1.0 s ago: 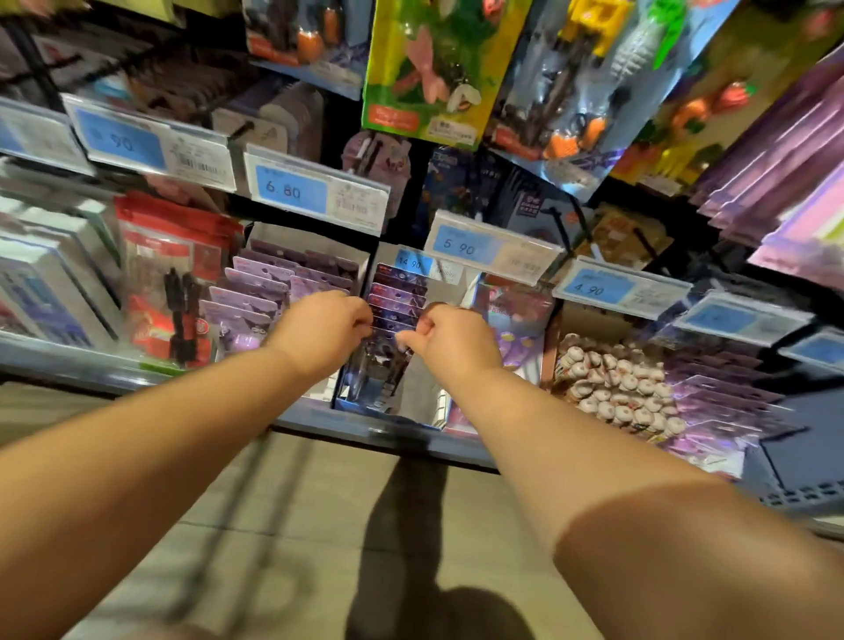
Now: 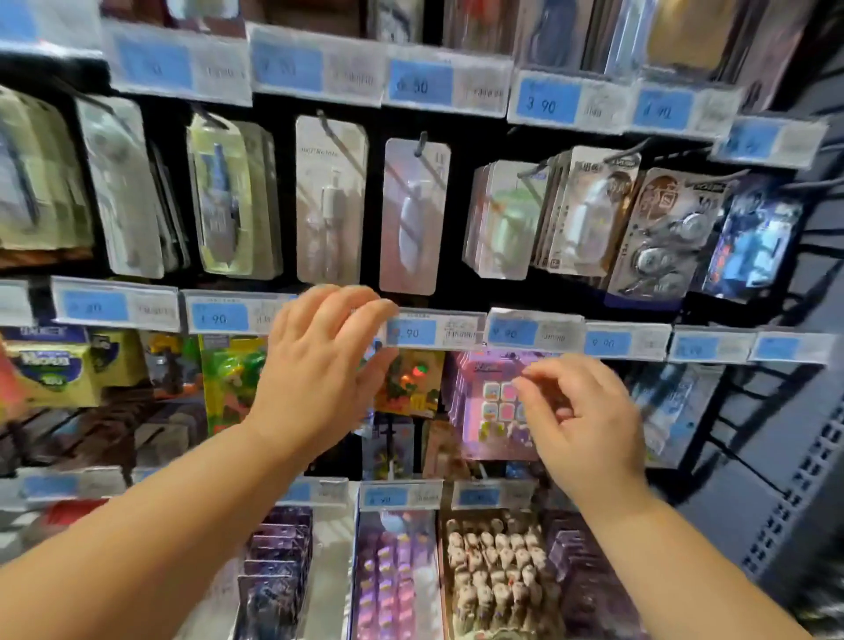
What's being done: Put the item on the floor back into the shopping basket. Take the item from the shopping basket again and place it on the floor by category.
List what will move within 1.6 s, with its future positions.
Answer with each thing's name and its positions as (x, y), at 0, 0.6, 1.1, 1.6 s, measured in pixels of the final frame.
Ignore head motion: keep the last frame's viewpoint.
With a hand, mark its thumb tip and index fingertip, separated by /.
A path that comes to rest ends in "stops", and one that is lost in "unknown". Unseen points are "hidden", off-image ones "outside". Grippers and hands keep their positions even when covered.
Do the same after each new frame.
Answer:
left hand: (387, 348)/(383, 307) (404, 223)/(411, 204) (382, 97)/(371, 109) (404, 81)/(378, 113)
right hand: (526, 377)/(525, 372) (568, 260)/(564, 240) unknown

